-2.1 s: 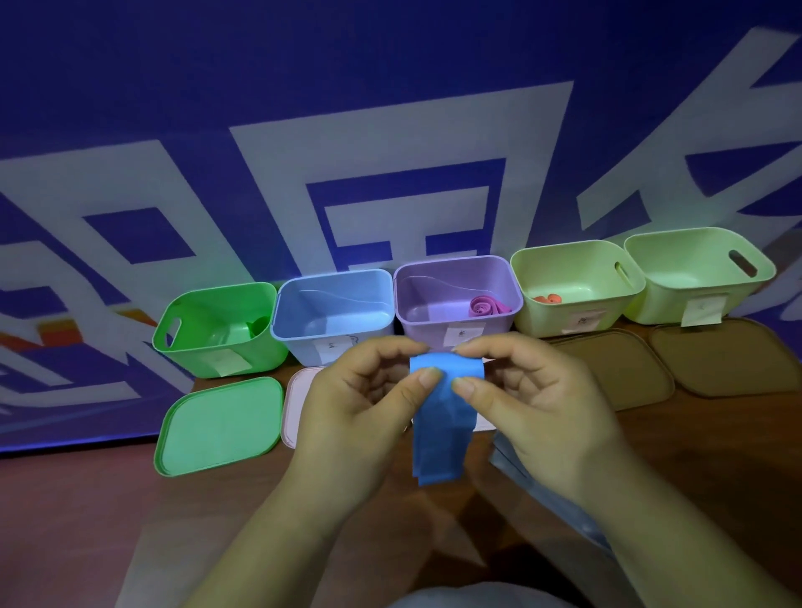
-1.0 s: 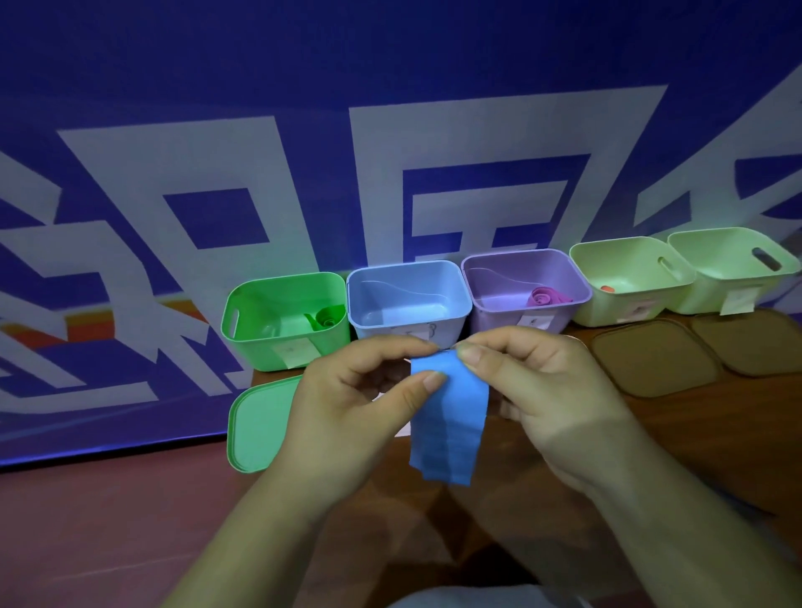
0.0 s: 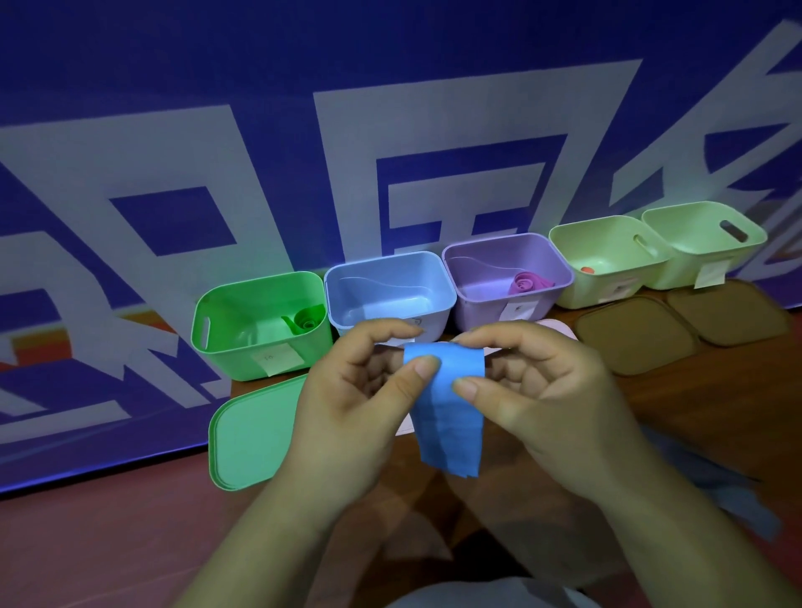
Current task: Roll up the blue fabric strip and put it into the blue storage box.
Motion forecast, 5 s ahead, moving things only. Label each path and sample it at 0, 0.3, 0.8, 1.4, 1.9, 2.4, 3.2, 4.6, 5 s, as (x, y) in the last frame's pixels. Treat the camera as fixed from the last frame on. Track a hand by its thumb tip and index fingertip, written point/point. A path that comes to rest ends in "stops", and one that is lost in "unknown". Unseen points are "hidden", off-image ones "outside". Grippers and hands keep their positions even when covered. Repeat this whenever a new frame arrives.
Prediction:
blue fabric strip: (446, 407) (443, 409) (456, 423) (455, 418) (441, 416) (439, 415) (447, 410) (443, 413) (449, 410)
left hand: (436, 365)/(428, 336) (430, 373)/(424, 354) (445, 398)/(439, 361) (451, 402)/(442, 355) (428, 378)/(424, 352) (429, 372)/(430, 355) (442, 401)/(433, 353) (431, 389)/(423, 348) (439, 398)/(434, 351)
right hand: (462, 387)/(461, 342) (460, 388)/(455, 343) (474, 387)/(466, 356) (475, 375)/(464, 349) (461, 397)/(455, 343) (451, 395)/(452, 352) (458, 369)/(453, 362) (460, 394)/(457, 345) (466, 387)/(459, 354)

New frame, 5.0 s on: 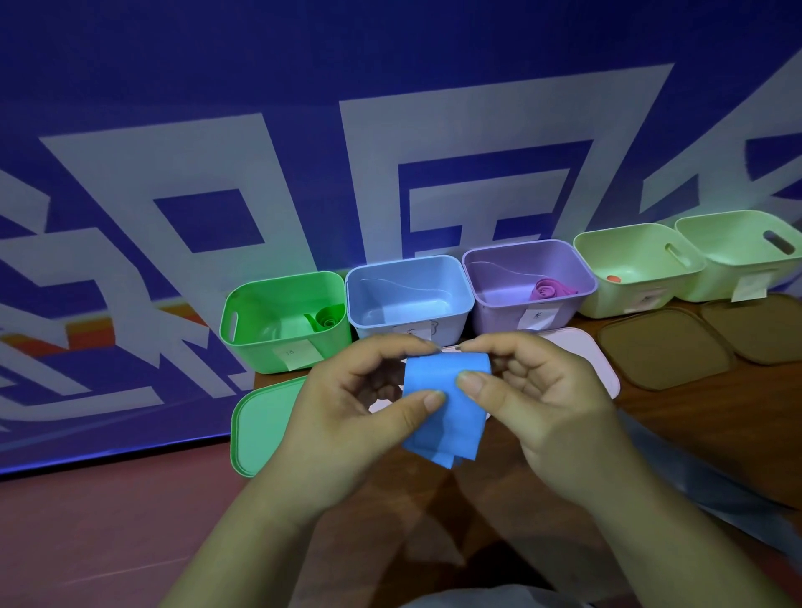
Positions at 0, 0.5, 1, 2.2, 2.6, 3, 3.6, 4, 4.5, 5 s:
blue fabric strip: (447, 406) (441, 412) (438, 415) (451, 404) (448, 406) (455, 402) (451, 396) (450, 389) (442, 359) (396, 289)
left hand: (437, 394)/(435, 348) (435, 393)/(434, 361) (422, 374)/(425, 360) (443, 396)/(439, 354) (429, 378)/(434, 360) (441, 397)/(442, 349) (443, 391)/(436, 360) (433, 390)/(435, 350) (436, 371)/(429, 341) (405, 293)/(402, 277)
right hand: (465, 385)/(461, 353) (459, 400)/(457, 354) (460, 402)/(453, 357) (471, 393)/(463, 352) (465, 400)/(460, 354) (474, 381)/(463, 354) (472, 378)/(460, 349) (462, 386)/(462, 379) (466, 345)/(457, 334) (449, 311)/(454, 291)

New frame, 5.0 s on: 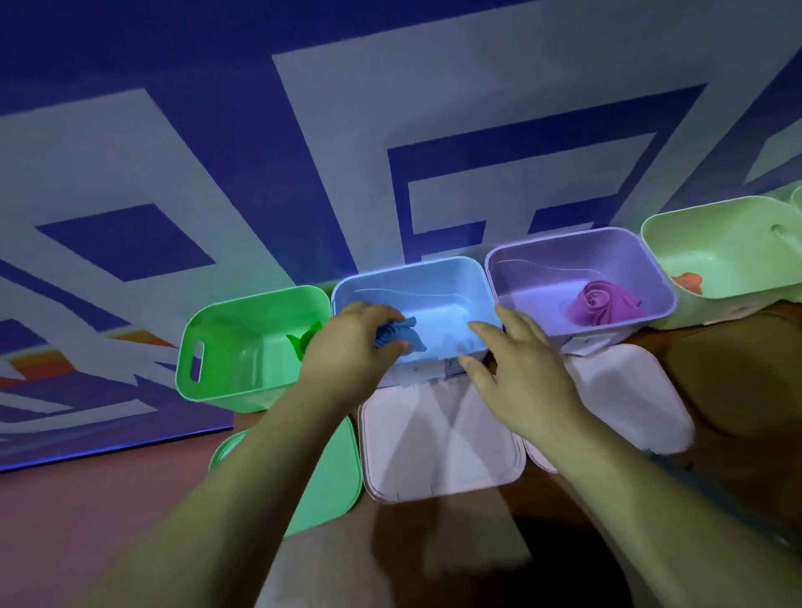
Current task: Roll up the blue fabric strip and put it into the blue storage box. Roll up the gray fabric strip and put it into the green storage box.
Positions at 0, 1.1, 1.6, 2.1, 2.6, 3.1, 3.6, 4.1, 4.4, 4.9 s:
blue fabric strip: (393, 332) (424, 330) stops
gray fabric strip: (795, 558) (795, 558) (795, 558) (795, 558) (661, 507) (688, 538) (696, 565) (715, 589) (696, 582) (630, 536)
gray fabric strip: hidden hidden hidden hidden hidden hidden (724, 518) (734, 538) (787, 563) outside
left hand: (406, 341)/(401, 314) (425, 392)/(414, 350) (536, 605)/(520, 518) (680, 570)/(648, 498) (685, 514)/(645, 477) (678, 504)/(665, 491) (670, 558)/(691, 563) (639, 599)/(654, 606) (637, 578)/(646, 582) (686, 598)/(703, 603)
right hand: (468, 361)/(475, 326) (496, 403)/(500, 364) outside/(655, 541) (760, 584)/(750, 531) (708, 493)/(677, 453) (691, 472)/(690, 474) (686, 477)/(669, 468) (680, 499)/(682, 497) (729, 508)/(721, 506) outside

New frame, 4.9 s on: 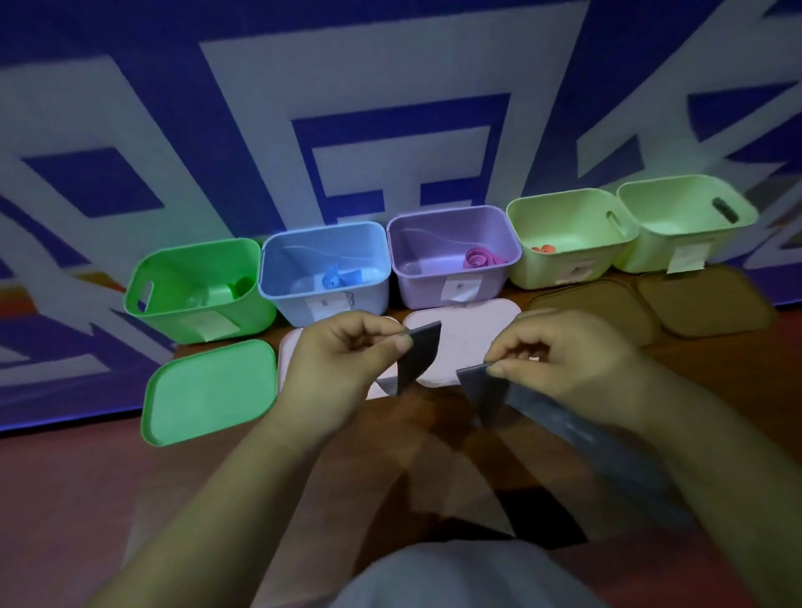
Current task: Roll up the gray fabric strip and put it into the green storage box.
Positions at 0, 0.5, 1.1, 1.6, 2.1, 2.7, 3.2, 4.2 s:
gray fabric strip: (416, 357) (242, 457) (200, 416) (339, 367) (435, 357) (469, 361) (470, 380) (274, 451)
gray fabric strip: (484, 391) (266, 457) (230, 414) (348, 374) hidden hidden hidden hidden
gray fabric strip: (595, 445) hidden hidden hidden (519, 395) (521, 401) (586, 409) (308, 383)
left hand: (403, 343)/(405, 338) (260, 371)/(254, 345) (231, 362)/(244, 340) (343, 329)/(347, 308) (430, 368)/(436, 359) (456, 374)/(463, 364) (452, 385)/(462, 379) (298, 406)/(275, 376)
right hand: (492, 370)/(490, 367) (293, 374)/(270, 368) (257, 359)/(239, 343) (366, 325)/(367, 307) (513, 380)/(506, 368) (516, 383)/(513, 380) (554, 370)/(558, 362) (336, 395)/(334, 387)

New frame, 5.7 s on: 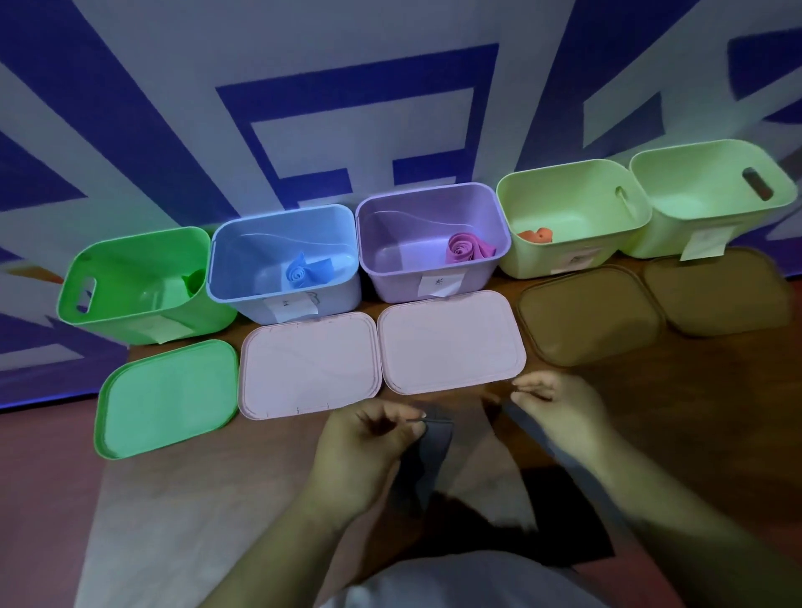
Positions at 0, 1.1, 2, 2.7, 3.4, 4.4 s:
gray fabric strip: (426, 458) (413, 458) outside outside outside (62, 559)
gray fabric strip: (539, 432) (521, 458) outside outside hidden hidden
left hand: (418, 429)/(421, 425) (396, 438)/(403, 434) (136, 572)/(87, 578) outside (53, 560)/outside outside
right hand: (513, 397)/(512, 388) (498, 440)/(495, 429) (137, 584)/(146, 557) outside outside/(43, 576) (76, 289)/outside

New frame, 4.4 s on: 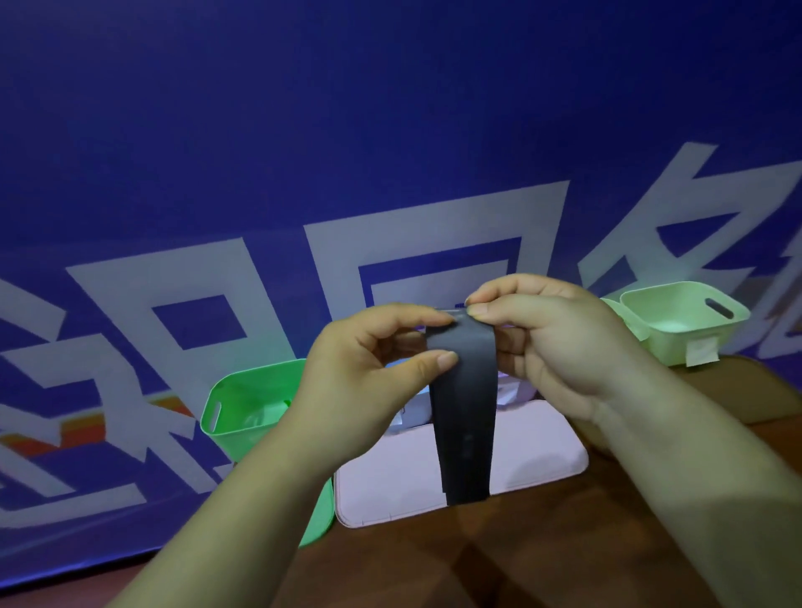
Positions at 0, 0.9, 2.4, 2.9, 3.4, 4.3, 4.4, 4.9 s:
gray fabric strip: (464, 407) (697, 307) (719, 281) (721, 304) (704, 283) (717, 277) (731, 285) (737, 272)
left hand: (447, 359)/(451, 319) (667, 263)/(677, 211) (693, 235)/(682, 210) (699, 233)/(675, 212) (692, 241)/(687, 207) (688, 225)/(669, 206) (688, 224)/(662, 199) (721, 224)/(698, 208)
right hand: (470, 310)/(468, 303) (671, 221)/(665, 210) (710, 225)/(706, 200) (699, 220)/(695, 206) (691, 220)/(684, 213) (699, 240)/(696, 200) (707, 233)/(706, 197) (731, 219)/(717, 192)

